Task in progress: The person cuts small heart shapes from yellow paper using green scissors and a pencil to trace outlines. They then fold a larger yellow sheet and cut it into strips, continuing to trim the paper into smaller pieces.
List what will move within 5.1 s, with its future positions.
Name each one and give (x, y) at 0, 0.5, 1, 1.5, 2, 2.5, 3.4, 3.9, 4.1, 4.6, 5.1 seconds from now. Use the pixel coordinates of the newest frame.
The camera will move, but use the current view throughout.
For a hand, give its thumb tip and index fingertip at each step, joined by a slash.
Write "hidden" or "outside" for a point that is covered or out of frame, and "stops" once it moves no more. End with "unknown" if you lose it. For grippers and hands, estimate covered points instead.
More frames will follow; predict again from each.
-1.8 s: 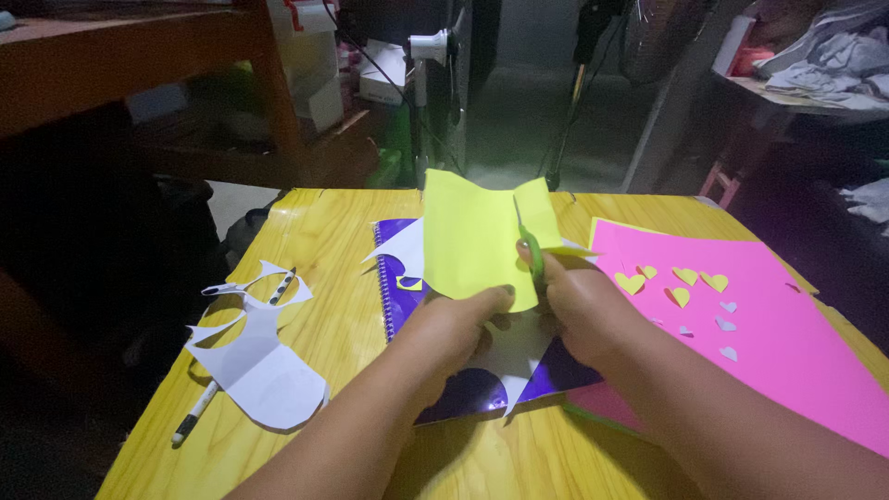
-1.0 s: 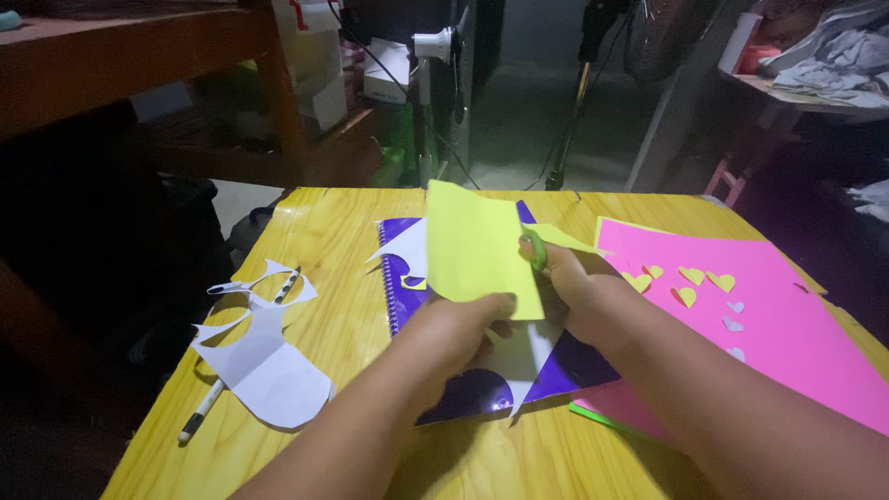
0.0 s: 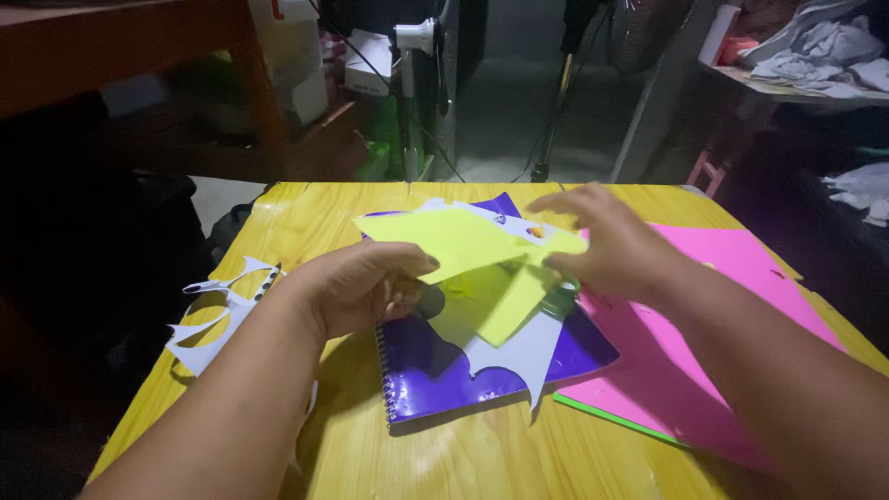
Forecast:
yellow paper sheet: (444, 239) (434, 241) (455, 246) (447, 251) (446, 252) (441, 249) (468, 186) (505, 180) (511, 177) (522, 168) (525, 165)
left hand: (434, 260)/(426, 259) (375, 248)/(366, 251) (419, 313)/(417, 247) (406, 286)/(380, 293) (405, 280)/(379, 290) (399, 278)/(369, 261) (456, 209)/(475, 241) (459, 208)/(479, 240) (449, 206)/(472, 234) (450, 206)/(475, 234) (475, 220)/(492, 242)
right hand: (548, 266)/(539, 222) (503, 268)/(494, 243) (530, 262)/(523, 247) (509, 248)/(522, 256) (503, 257)/(528, 259) (501, 256)/(528, 259) (549, 185)/(543, 191) (530, 195)/(529, 207) (540, 192)/(538, 210) (553, 185)/(552, 194) (532, 195)/(525, 215)

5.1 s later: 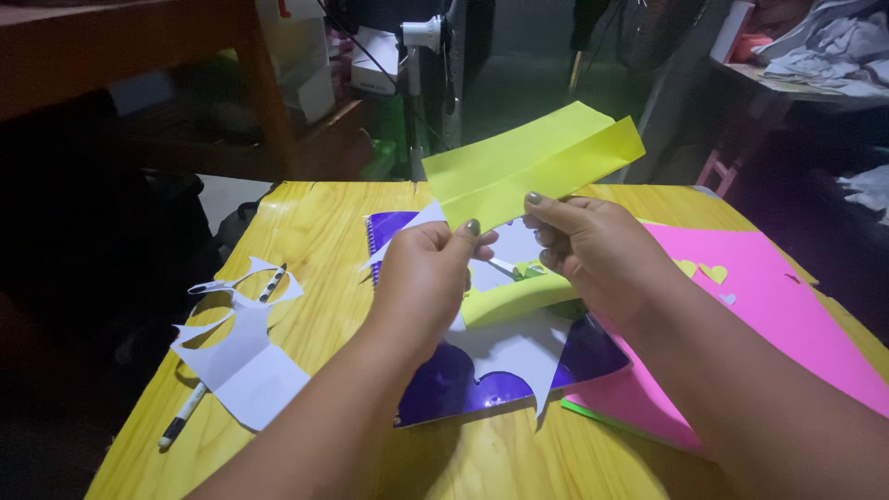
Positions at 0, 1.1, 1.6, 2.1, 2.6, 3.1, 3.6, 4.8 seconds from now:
yellow paper sheet: (528, 167) (500, 187) (507, 211) (485, 192) (477, 203) (479, 200) (437, 201) (437, 190)
green-handled scissors: (528, 272) (528, 272) (528, 272) (528, 272) (528, 272) (528, 272) (528, 272) (545, 224)
narrow yellow paper strip: (520, 299) (520, 299) (520, 299) (520, 299) (520, 299) (520, 299) (523, 267) (517, 239)
left hand: (478, 223)/(494, 245) (475, 231)/(493, 266) (488, 253)/(498, 293) (466, 237)/(478, 280) (463, 246)/(468, 286) (459, 251)/(462, 298) (431, 240)/(443, 279) (416, 230)/(436, 235)
right hand: (535, 197)/(528, 217) (603, 157)/(582, 185) (579, 190)/(577, 215) (496, 224)/(491, 253) (615, 162)/(614, 170) (564, 179)/(563, 186) (557, 276)/(570, 274) (568, 223)/(554, 249)

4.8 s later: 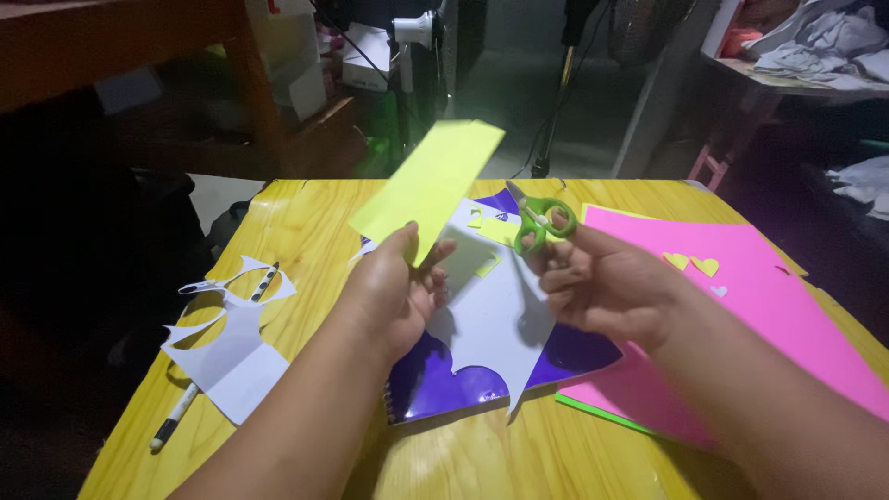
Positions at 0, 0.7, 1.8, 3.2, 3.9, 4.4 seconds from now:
yellow paper sheet: (431, 187) (491, 213) (451, 268) (462, 286) stops
green-handled scissors: (536, 219) (536, 175) (510, 250) stops
left hand: (410, 228)/(430, 233) (496, 280)/(507, 282) (438, 247)/(446, 254) (407, 307)/(374, 301) (406, 306)/(374, 298) (413, 306)/(402, 291)
right hand: (561, 219)/(547, 245) (518, 199)/(521, 201) (517, 302)/(487, 246) (514, 283)/(531, 270) (518, 302)/(517, 270) (513, 310)/(503, 271)

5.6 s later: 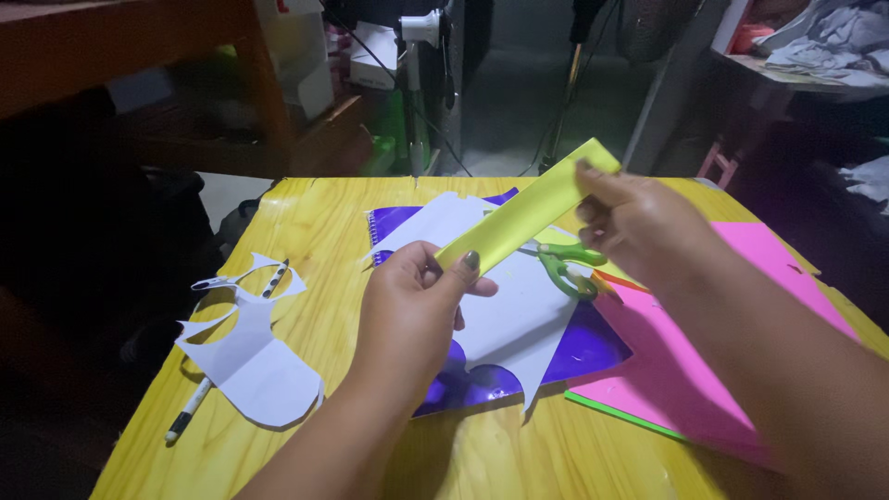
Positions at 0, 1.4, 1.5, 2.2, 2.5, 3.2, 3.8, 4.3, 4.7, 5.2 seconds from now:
yellow paper sheet: (525, 211) (553, 196) (574, 192) (532, 217) (487, 196) (509, 214) (490, 207) (499, 191) (479, 200) (460, 210)
left hand: (473, 253)/(469, 271) (481, 237)/(501, 262) (493, 238)/(516, 266) (474, 251)/(479, 280) (435, 252)/(432, 258) (490, 260)/(511, 269) (477, 237)/(504, 238) (465, 241)/(491, 233) (461, 213)/(478, 224) (446, 217)/(455, 230)
right hand: (585, 164)/(577, 190) (532, 216)/(501, 216) (515, 226)/(472, 239) (607, 163)/(572, 194) (603, 180)/(572, 207) (546, 211)/(504, 218) (510, 210)/(491, 215) (532, 209)/(497, 214) (530, 211)/(519, 227) (578, 301)/(593, 265)

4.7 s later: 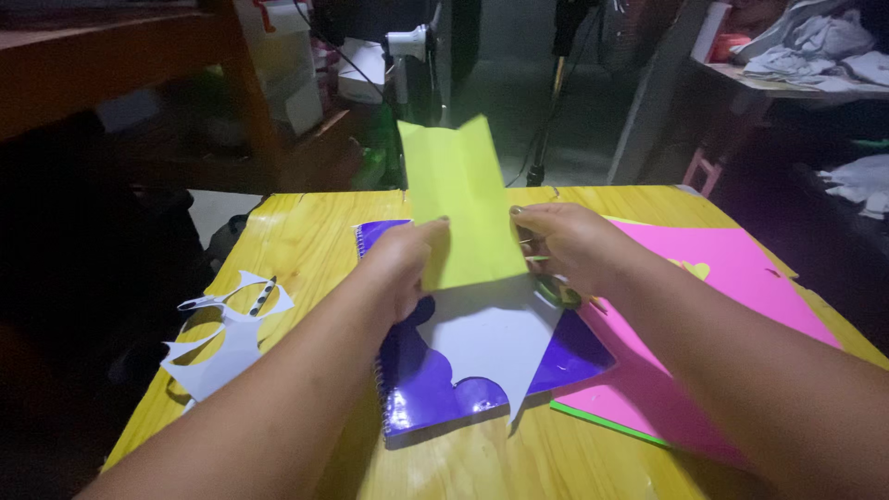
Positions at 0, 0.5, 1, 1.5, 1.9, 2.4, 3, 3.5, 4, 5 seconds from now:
yellow paper sheet: (461, 206) (444, 216) (444, 220) (444, 220) (443, 220) (441, 221) (438, 221) (402, 179) (409, 166) (418, 167)
green-handled scissors: (550, 283) (550, 283) (550, 283) (550, 283) (550, 283) (550, 283) (530, 257) (516, 249) (499, 262) (499, 261)
small curved yellow paper scrap: hidden hidden (544, 286) (544, 286) (557, 264) (583, 225) stops
left hand: (444, 219)/(461, 229) (431, 223)/(440, 235) (444, 228)/(447, 239) (441, 230)/(446, 240) (442, 231)/(445, 240) (443, 231)/(445, 239) (441, 229)/(444, 246) (404, 183)/(407, 187) (407, 179)/(404, 176) (417, 183)/(415, 179)
right hand: (511, 215)/(502, 231) (561, 301)/(576, 266) (563, 284)/(582, 292) (558, 280)/(574, 278) (573, 270)/(576, 263) (548, 300)/(572, 271) (549, 278)/(558, 278) (523, 279)/(511, 288) (498, 264)/(503, 303) (504, 271)/(500, 313)

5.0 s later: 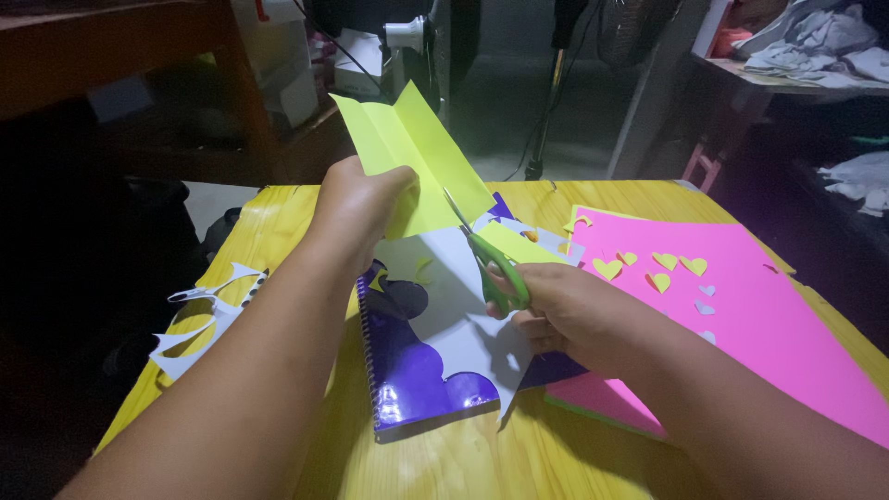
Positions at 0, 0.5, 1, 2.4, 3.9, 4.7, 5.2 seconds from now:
yellow paper sheet: (411, 161) (415, 167) (424, 162) (460, 176) (452, 170) (470, 177) (467, 182)
green-handled scissors: (485, 256) (485, 253) (490, 248) (504, 234) (503, 250) (505, 199) (500, 199)
left hand: (410, 177)/(409, 173) (415, 179)/(410, 183) (422, 181)/(420, 183) (453, 193)/(451, 202) (452, 192)/(453, 192) (471, 202)/(472, 202) (465, 205)/(466, 210)
right hand: (498, 267)/(493, 309) (497, 261)/(494, 309) (502, 257)/(500, 303) (507, 241)/(503, 283) (529, 239)/(514, 294) (509, 205)/(519, 243) (505, 204)/(521, 245)

